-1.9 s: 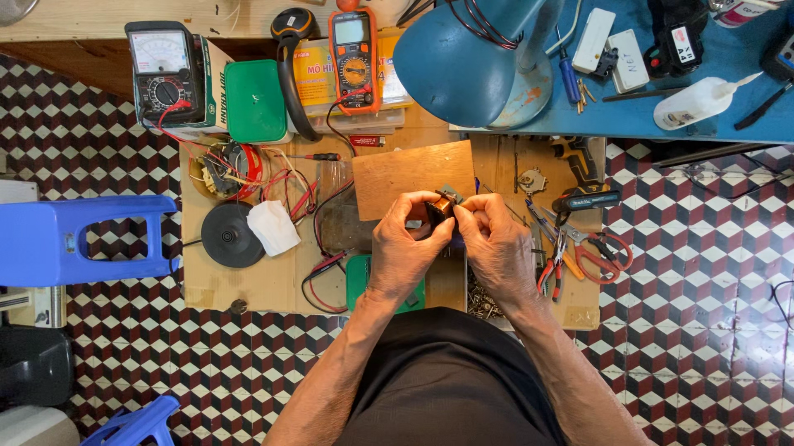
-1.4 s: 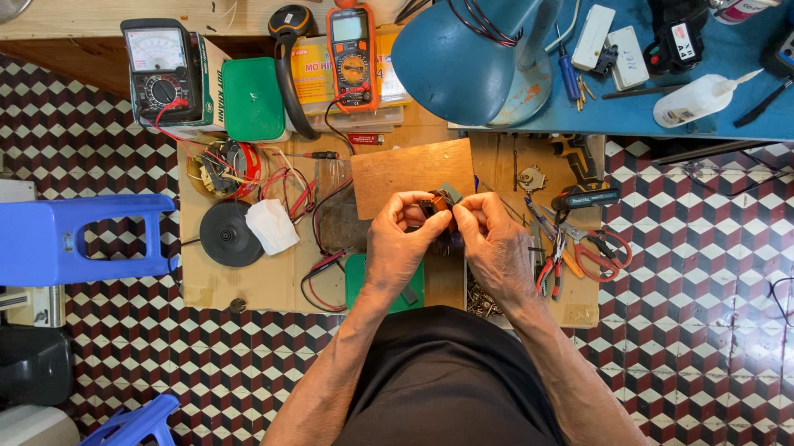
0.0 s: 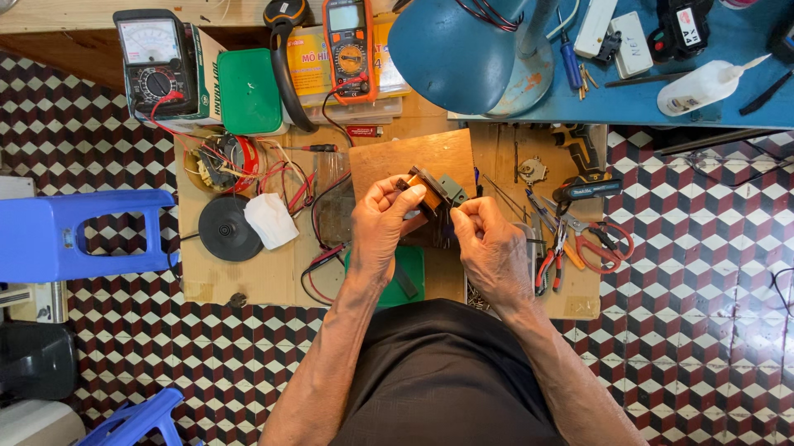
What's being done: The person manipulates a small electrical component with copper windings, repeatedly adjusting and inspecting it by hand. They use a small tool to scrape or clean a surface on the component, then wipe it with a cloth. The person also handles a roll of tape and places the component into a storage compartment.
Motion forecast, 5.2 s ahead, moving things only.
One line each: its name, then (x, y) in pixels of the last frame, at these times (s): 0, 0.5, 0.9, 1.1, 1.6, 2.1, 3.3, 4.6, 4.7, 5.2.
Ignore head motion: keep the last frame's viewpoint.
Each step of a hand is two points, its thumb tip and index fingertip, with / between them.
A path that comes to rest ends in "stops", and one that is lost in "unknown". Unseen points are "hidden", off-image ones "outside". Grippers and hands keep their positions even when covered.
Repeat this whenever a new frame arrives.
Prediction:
black bobbin with copper windings: (426, 195) (426, 196) (429, 195) (431, 196) (435, 199) (440, 200) (437, 193) (432, 172) stops
left hand: (416, 190)/(412, 179) (408, 190)/(414, 188) (409, 192)/(418, 188) (410, 192)/(420, 191) (405, 205)/(402, 195) (448, 215)/(436, 189) (441, 205)/(437, 185) (418, 166)/(421, 158) (418, 166)/(421, 158) (415, 168)/(424, 163)
right hand: (457, 213)/(462, 218) (455, 213)/(460, 216) (453, 212)/(457, 217) (456, 213)/(464, 205) (454, 203)/(461, 201) (458, 202)/(464, 196) (455, 199)/(463, 201) (459, 193)/(466, 197) (460, 194)/(466, 198) (457, 194)/(465, 186)

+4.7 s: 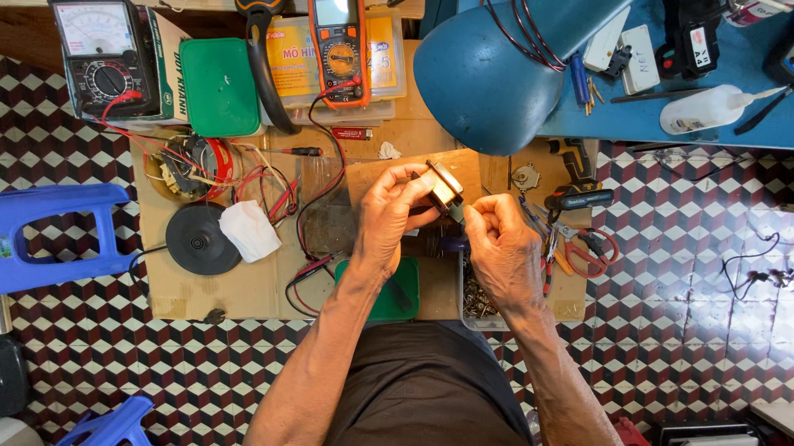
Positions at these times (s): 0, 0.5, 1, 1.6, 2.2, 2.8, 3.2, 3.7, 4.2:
black bobbin with copper windings: (439, 188) (444, 193) (450, 202) (453, 207) (456, 210) (453, 200) stops
left hand: (424, 181)/(425, 171) (421, 183)/(429, 176) (427, 191)/(439, 192) (460, 221)/(451, 186) (469, 220)/(454, 198) (458, 211)/(449, 195) (456, 210)/(450, 193) (459, 208)/(452, 193) (469, 217)/(455, 197)
right hand: (470, 212)/(476, 214) (468, 213)/(476, 203) (474, 211)/(477, 205) (477, 211)/(481, 209) (481, 209)/(482, 207) (477, 210)/(486, 213) (470, 214)/(477, 217) (477, 211)/(481, 214) (486, 215)/(489, 216)

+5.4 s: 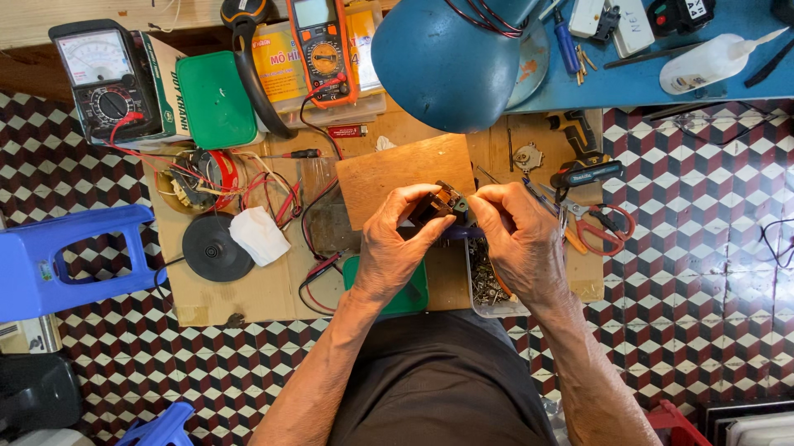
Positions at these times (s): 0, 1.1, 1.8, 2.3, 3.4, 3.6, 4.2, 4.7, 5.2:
black bobbin with copper windings: (435, 207) (440, 209) (437, 206) (438, 207) (444, 222) (445, 221) (443, 222) (438, 222) (439, 212)
left hand: (449, 222)/(436, 191) (457, 227)/(440, 196) (448, 223)/(434, 194) (450, 223)/(435, 194) (461, 245)/(444, 205) (459, 245)/(446, 205) (453, 242)/(444, 206) (458, 244)/(438, 207) (453, 234)/(437, 198)

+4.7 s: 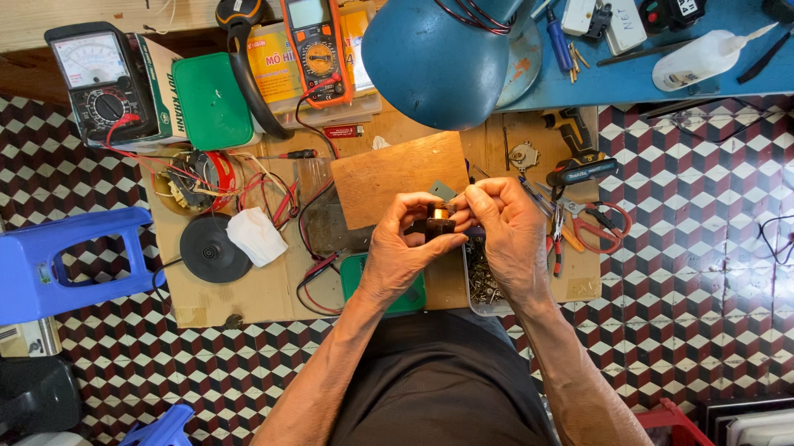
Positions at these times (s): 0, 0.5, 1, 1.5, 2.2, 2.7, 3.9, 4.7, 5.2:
black bobbin with copper windings: (437, 221) (438, 211) (436, 210) (431, 207) (424, 201) (425, 202) (428, 200) (446, 198) (438, 199)
left hand: (457, 242)/(437, 206) (452, 232)/(436, 196) (448, 228)/(436, 195) (441, 221)/(429, 192) (424, 203)/(412, 177) (418, 200)/(412, 179) (401, 188)/(414, 181) (430, 224)/(404, 185) (451, 213)/(430, 180)
right hand: (475, 192)/(469, 194) (476, 206)/(473, 206) (469, 209)/(469, 211) (457, 210)/(458, 215) (458, 221)/(459, 228) (457, 221)/(459, 227) (450, 211)/(455, 206) (469, 201)/(474, 200) (461, 200)/(464, 194)

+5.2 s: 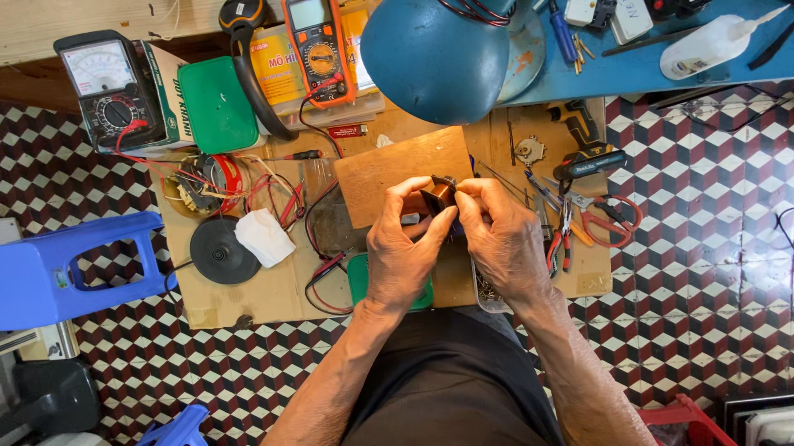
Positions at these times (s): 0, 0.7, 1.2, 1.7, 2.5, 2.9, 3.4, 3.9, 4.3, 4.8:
left hand: (452, 211)/(429, 178) (444, 207)/(430, 184) (451, 210)/(439, 185) (453, 212)/(440, 187) (446, 206)/(435, 184) (446, 206)/(438, 188) (428, 190)/(422, 176) (422, 191)/(419, 178) stops
right hand: (461, 198)/(465, 191) (460, 199)/(468, 195) (465, 196)/(472, 202) (467, 196)/(474, 205) (459, 205)/(466, 211) (460, 202)/(469, 207) (466, 207)/(476, 207) (463, 208)/(466, 199) stops

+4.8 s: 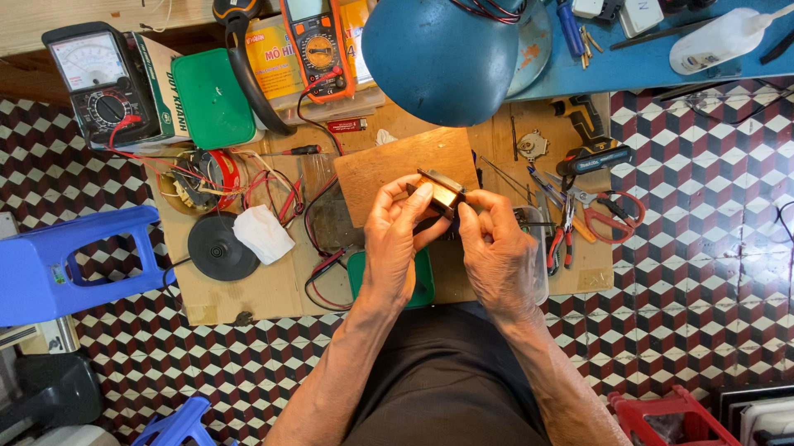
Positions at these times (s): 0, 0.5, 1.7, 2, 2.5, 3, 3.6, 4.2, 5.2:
black bobbin with copper windings: (437, 193) (436, 193) (446, 222) (446, 235) (439, 242) (442, 241) (442, 239) (444, 231) (454, 238)
left hand: (423, 192)/(422, 180) (417, 191)/(420, 182) (427, 201)/(435, 186) (438, 212)/(449, 209) (436, 222)/(440, 218) (436, 218)/(438, 214) (436, 217)/(436, 213) (426, 203)/(440, 202) (467, 260)/(459, 217)
right hand: (462, 212)/(470, 199) (463, 209)/(469, 199) (475, 210)/(476, 209) (468, 218)/(469, 218) (458, 224)/(457, 225) (466, 207)/(455, 199) (458, 216)/(458, 217) (466, 212)/(465, 211) (481, 220)/(481, 220)

